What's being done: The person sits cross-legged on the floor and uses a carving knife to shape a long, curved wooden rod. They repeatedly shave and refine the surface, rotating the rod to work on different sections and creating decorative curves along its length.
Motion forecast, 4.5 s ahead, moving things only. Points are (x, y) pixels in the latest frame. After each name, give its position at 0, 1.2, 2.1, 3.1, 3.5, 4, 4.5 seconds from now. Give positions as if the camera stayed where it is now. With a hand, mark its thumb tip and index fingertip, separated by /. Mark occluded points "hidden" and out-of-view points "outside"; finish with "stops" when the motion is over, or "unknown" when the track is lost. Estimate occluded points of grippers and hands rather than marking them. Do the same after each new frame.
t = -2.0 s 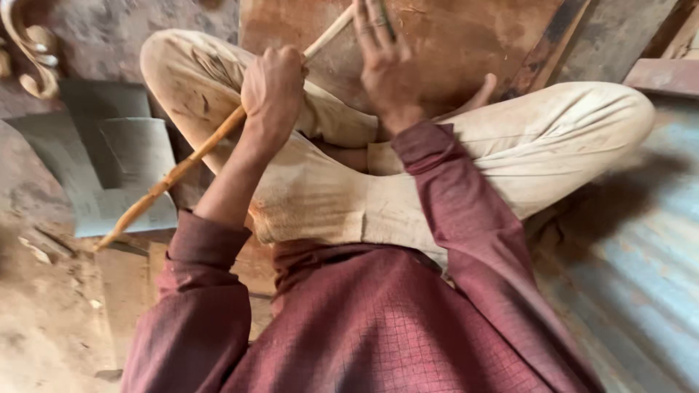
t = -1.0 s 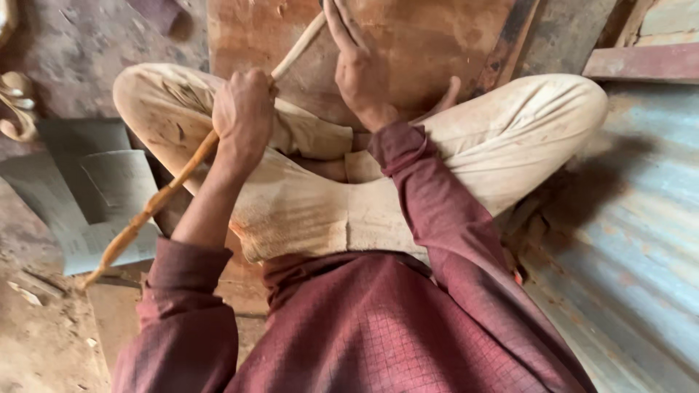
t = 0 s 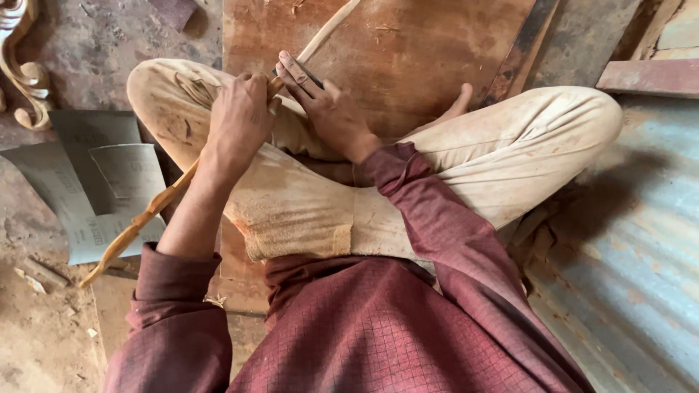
small flat dark shaping tool: (305, 74) (303, 104) (280, 70) (286, 88) (272, 72) (271, 71) (265, 76)
left hand: (275, 103)/(263, 98) (264, 96)/(259, 86) (262, 92)/(257, 85) (261, 95)/(256, 88) (240, 111)/(220, 81) (252, 96)/(226, 52) (269, 95)/(240, 42)
right hand: (321, 84)/(289, 65) (310, 120)/(284, 111) (291, 81)/(276, 64) (288, 100)/(284, 51) (271, 91)/(257, 51) (268, 96)/(255, 52) (264, 100)/(253, 56)

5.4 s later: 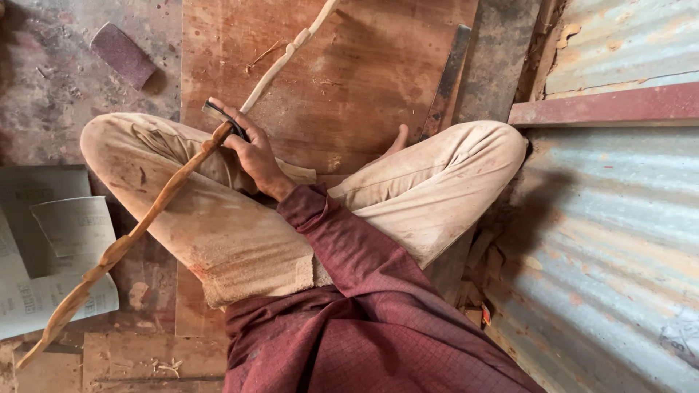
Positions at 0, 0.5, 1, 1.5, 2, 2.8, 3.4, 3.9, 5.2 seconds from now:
long carved wooden rod: (221, 133) (227, 133) (228, 135) (223, 136) (233, 137) (234, 125) (237, 127) (233, 138) (234, 130)
small flat dark shaping tool: (226, 119) (235, 119) (233, 121) (234, 123) (255, 144) (245, 113) (252, 129) (236, 118) (229, 110)
left hand: (249, 140)/(221, 86) (253, 146)/(223, 83) (248, 146)/(209, 69) (210, 153)/(203, 144) (229, 142)/(215, 146) (230, 138)/(220, 136) (233, 139)/(225, 137) (230, 137)/(224, 133) (233, 140)/(222, 140)
right hand: (226, 139)/(216, 102) (230, 140)/(219, 103) (230, 140)/(216, 103) (240, 141)/(224, 108) (257, 133)/(245, 102) (243, 145)/(241, 105) (251, 142)/(241, 107) (248, 151)/(227, 111) (250, 145)/(216, 113)

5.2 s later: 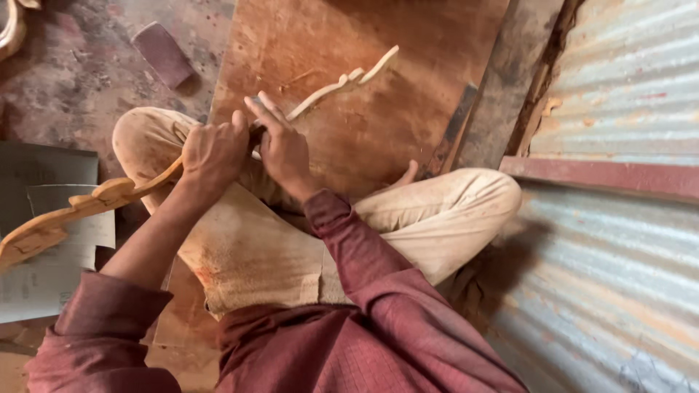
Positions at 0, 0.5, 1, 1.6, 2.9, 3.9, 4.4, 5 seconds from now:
small flat dark shaping tool: (261, 111) (285, 149) (282, 139) (275, 140) (275, 128) (303, 144) (293, 129) (305, 145)
left hand: (248, 140)/(237, 138) (242, 140)/(237, 139) (245, 138)/(239, 138) (247, 140)/(238, 141) (241, 136)/(231, 133) (248, 126)/(238, 134) (249, 128)/(242, 131) (250, 135)/(239, 139)
right hand: (270, 147)/(249, 111) (285, 151)/(285, 117) (282, 150)/(286, 116) (272, 146)/(265, 113) (273, 151)/(270, 111) (304, 147)/(300, 135) (287, 145)/(285, 121) (300, 128)/(302, 126)

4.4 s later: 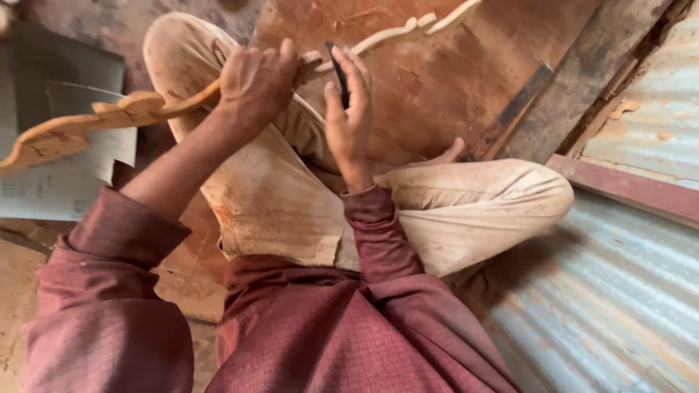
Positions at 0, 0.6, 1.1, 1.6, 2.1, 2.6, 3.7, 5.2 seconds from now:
long carved wooden rod: (300, 68) (298, 73) (295, 79) (291, 71) (278, 91) (271, 84) (274, 88) (274, 70)
small flat dark shaping tool: (339, 75) (346, 96) (322, 81) (315, 55) (309, 92) (284, 67) (294, 85) (283, 46)
left hand: (287, 63)/(279, 65) (287, 71)/(273, 74) (299, 77)/(280, 76) (293, 74)/(286, 77) (278, 106)/(266, 91) (276, 95)/(270, 87) (280, 90)/(269, 84) (277, 77)/(268, 72)
right hand: (328, 93)/(332, 64) (346, 76)/(347, 74) (301, 43)/(323, 48) (302, 58)/(323, 66) (305, 88)/(307, 66) (286, 88)/(291, 46) (294, 101)/(297, 38) (292, 77)/(275, 18)

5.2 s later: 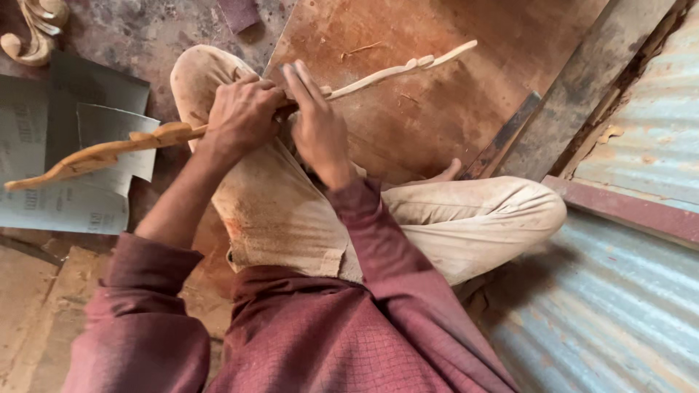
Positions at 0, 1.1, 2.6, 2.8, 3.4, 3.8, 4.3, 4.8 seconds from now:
long carved wooden rod: (286, 106) (296, 110) (292, 97) (269, 56) (312, 64) (306, 56) (289, 94) (301, 93)
small flat dark shaping tool: (295, 85) (312, 102) (364, 146) (349, 138) (361, 149) (433, 159) (467, 116) (361, 112)
left hand: (289, 112)/(281, 108) (295, 118)/(285, 113) (289, 107)/(283, 107) (271, 71)/(276, 62) (366, 79)/(289, 3) (360, 149)/(386, 149) (317, 107)/(301, 97) (320, 106)/(304, 88)
right hand: (302, 112)/(288, 63) (311, 115)/(307, 77) (373, 140)/(361, 122) (355, 151)/(351, 118) (328, 168)/(384, 113) (423, 161)/(431, 133) (457, 114)/(469, 89) (368, 120)/(360, 88)

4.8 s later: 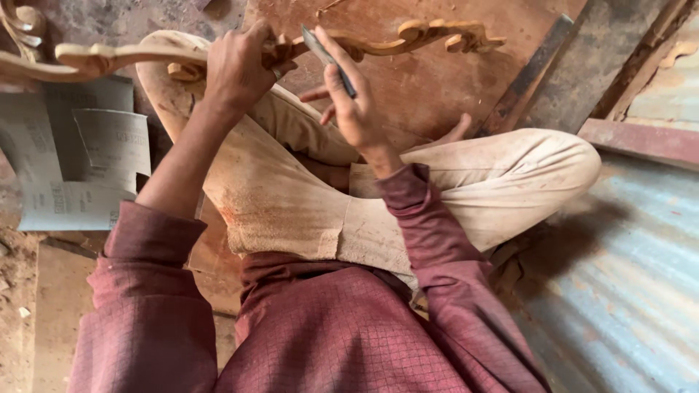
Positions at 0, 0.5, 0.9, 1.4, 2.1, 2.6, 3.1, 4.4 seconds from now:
long carved wooden rod: (268, 51) (266, 58) (274, 65) (265, 56) (274, 63) (270, 54) (271, 65) (247, 81)
small flat dark shaping tool: (329, 62) (288, 46) (294, 80) (284, 33) (297, 79) (292, 59) (293, 60) (338, 60)
left hand: (293, 63)/(271, 45) (287, 74)/(281, 59) (283, 53)/(285, 38) (286, 67)/(279, 58) (292, 54)/(283, 42) (295, 57)/(285, 45) (296, 68)/(287, 52) (260, 79)/(250, 67)
right hand: (335, 70)/(326, 32) (287, 88)/(299, 46) (283, 61)/(296, 13) (283, 65)/(299, 20) (294, 75)/(301, 32) (290, 68)/(295, 23) (307, 93)/(299, 31) (320, 75)/(342, 36)

